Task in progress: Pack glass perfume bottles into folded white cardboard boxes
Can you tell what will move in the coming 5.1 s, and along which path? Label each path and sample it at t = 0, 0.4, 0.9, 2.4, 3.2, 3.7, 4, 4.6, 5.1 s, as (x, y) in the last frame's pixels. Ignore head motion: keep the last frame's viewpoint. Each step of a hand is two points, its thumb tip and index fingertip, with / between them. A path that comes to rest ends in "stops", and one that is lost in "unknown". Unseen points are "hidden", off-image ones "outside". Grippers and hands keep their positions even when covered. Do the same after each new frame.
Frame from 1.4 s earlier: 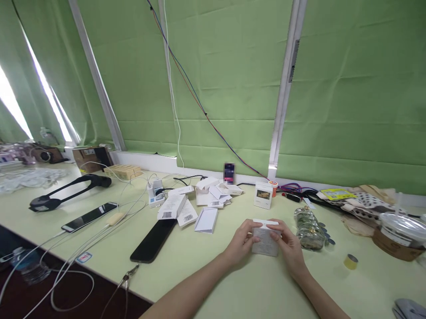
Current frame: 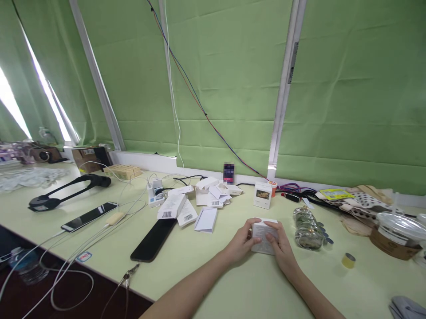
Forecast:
white box with dark green flower picture: (264, 237) (264, 237) (262, 234) (259, 229) (255, 232) (257, 232) (261, 228) stops
left hand: (261, 238)/(261, 222) (261, 235)/(261, 222) (262, 242)/(256, 217) (260, 234)/(253, 216) (257, 234)/(249, 213) (255, 228)/(248, 213) (256, 236)/(247, 207) stops
right hand: (268, 232)/(264, 223) (269, 232)/(264, 223) (263, 234)/(269, 214) (258, 241)/(269, 214) (269, 229)/(257, 224) (266, 230)/(257, 229) (270, 228)/(260, 225) (268, 231)/(264, 223) (267, 232)/(263, 222)

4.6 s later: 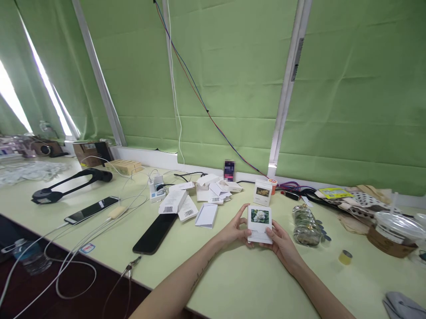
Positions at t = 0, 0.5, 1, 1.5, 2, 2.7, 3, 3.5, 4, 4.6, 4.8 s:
white box with dark green flower picture: (260, 225) (259, 225) (257, 223) (259, 201) (260, 194) stops
white box with light green flower picture: (172, 202) (172, 202) (172, 202) (172, 202) (172, 202) (172, 202) (172, 202) (177, 197) (229, 193) (251, 216) (250, 213)
left hand: (252, 233)/(247, 204) (254, 233)/(248, 206) (250, 227)/(246, 205) (256, 209)/(258, 198) (258, 204)/(256, 193) (256, 220)/(256, 205) (204, 193)/(195, 180) (178, 203)/(162, 192) (225, 195)/(230, 193) (245, 214)/(250, 211) (244, 213)/(242, 201)
right hand: (267, 227)/(263, 219) (266, 228)/(263, 218) (265, 230)/(264, 220) (266, 211)/(267, 202) (266, 206)/(268, 197) (261, 221)/(259, 215) (245, 254)/(239, 255) (246, 254)/(240, 257) (254, 233)/(250, 231) (254, 230)/(264, 211) (254, 228)/(260, 208)

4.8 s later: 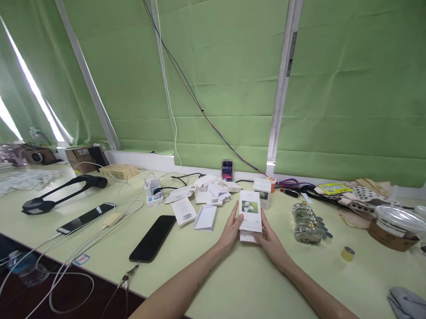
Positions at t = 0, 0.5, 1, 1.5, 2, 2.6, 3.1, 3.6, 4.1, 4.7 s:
white box with light green flower picture: (250, 214) (252, 212) (254, 212) (263, 218) (254, 207) (254, 210) stops
left hand: (244, 214)/(242, 202) (254, 232)/(249, 203) (250, 233)/(250, 207) (253, 232)/(260, 222) (251, 228)/(253, 210) (250, 225)/(250, 210) (247, 223)/(251, 209) (250, 231)/(248, 208) stops
right hand: (255, 230)/(261, 208) (266, 227)/(260, 217) (272, 224)/(266, 216) (280, 220)/(272, 208) (272, 223)/(267, 210) (264, 230)/(264, 211) (273, 225)/(268, 210) (265, 233)/(265, 208) (275, 223)/(267, 210) (269, 225)/(267, 210)

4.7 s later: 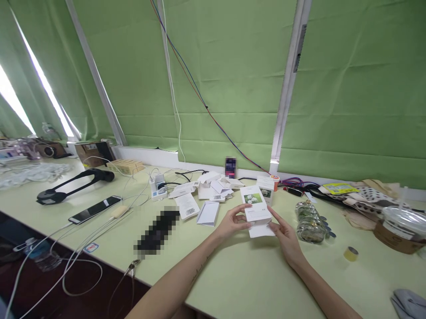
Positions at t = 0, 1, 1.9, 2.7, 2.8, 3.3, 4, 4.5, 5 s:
white box with light green flower picture: (256, 208) (254, 206) (256, 205) (256, 205) (255, 205) (256, 206) (256, 207) (253, 217) (265, 216)
left hand: (252, 227)/(251, 206) (250, 223)/(249, 203) (253, 228)/(253, 207) (256, 234)/(253, 208) (257, 235)/(253, 208) (257, 231)/(255, 212) (255, 231)/(254, 212) (250, 219)/(244, 200) (264, 243)/(267, 221)
right hand: (270, 221)/(268, 207) (267, 226)/(267, 206) (269, 221)/(268, 206) (269, 221)/(267, 207) (268, 221)/(267, 207) (269, 221)/(268, 211) (268, 222)/(262, 216) stops

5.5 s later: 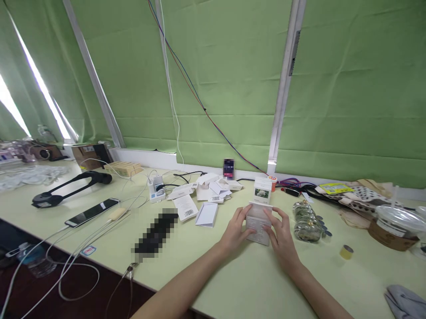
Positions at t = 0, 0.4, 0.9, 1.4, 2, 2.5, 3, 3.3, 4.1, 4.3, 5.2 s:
white folded cardboard insert: (206, 214) (206, 214) (206, 214) (206, 214) (206, 214) (206, 214) (215, 212) (219, 219) (238, 247) (240, 239) (254, 226)
left hand: (255, 230)/(253, 206) (255, 227)/(250, 204) (256, 230)/(252, 204) (255, 230)/(257, 211) (260, 230)/(257, 205) (229, 204)/(228, 193) (217, 218)/(208, 202) (222, 225)/(213, 202) (226, 257)/(253, 239) (227, 215)/(243, 213) (243, 225)/(238, 214)
right hand: (268, 225)/(264, 210) (268, 223)/(269, 208) (265, 224)/(269, 207) (264, 220)/(266, 212) (262, 226)/(268, 209) (291, 224)/(296, 208) (279, 241)/(283, 227) (269, 251)/(268, 243) (257, 260)/(254, 231) (262, 252)/(257, 246) (270, 244)/(263, 224)

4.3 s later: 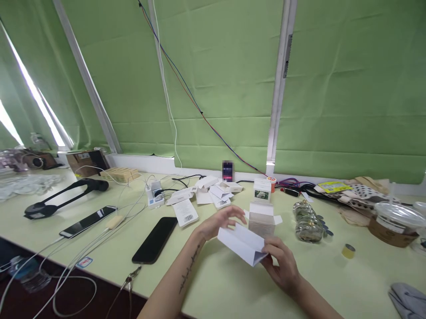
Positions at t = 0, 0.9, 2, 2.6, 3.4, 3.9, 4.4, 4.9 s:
white box with light green flower picture: (262, 222) (262, 222) (261, 231) (263, 233) (264, 233) (263, 233) stops
white folded cardboard insert: (242, 244) (255, 229) (276, 205) (267, 206) (270, 210) (263, 215) (262, 219) (262, 220)
left hand: (228, 219)/(244, 216) (244, 229)/(239, 218) (259, 238)/(250, 207) (257, 234)/(254, 217) (256, 233)/(257, 220) (256, 234)/(252, 207) (255, 233)/(256, 216) (255, 233)/(257, 219)
right hand: (265, 256)/(259, 250) (273, 247)/(265, 227) (295, 207)/(288, 201) (281, 199)/(274, 199) (284, 203)/(276, 203) (271, 215)/(266, 218) (270, 229)/(264, 221) (268, 227)/(263, 227)

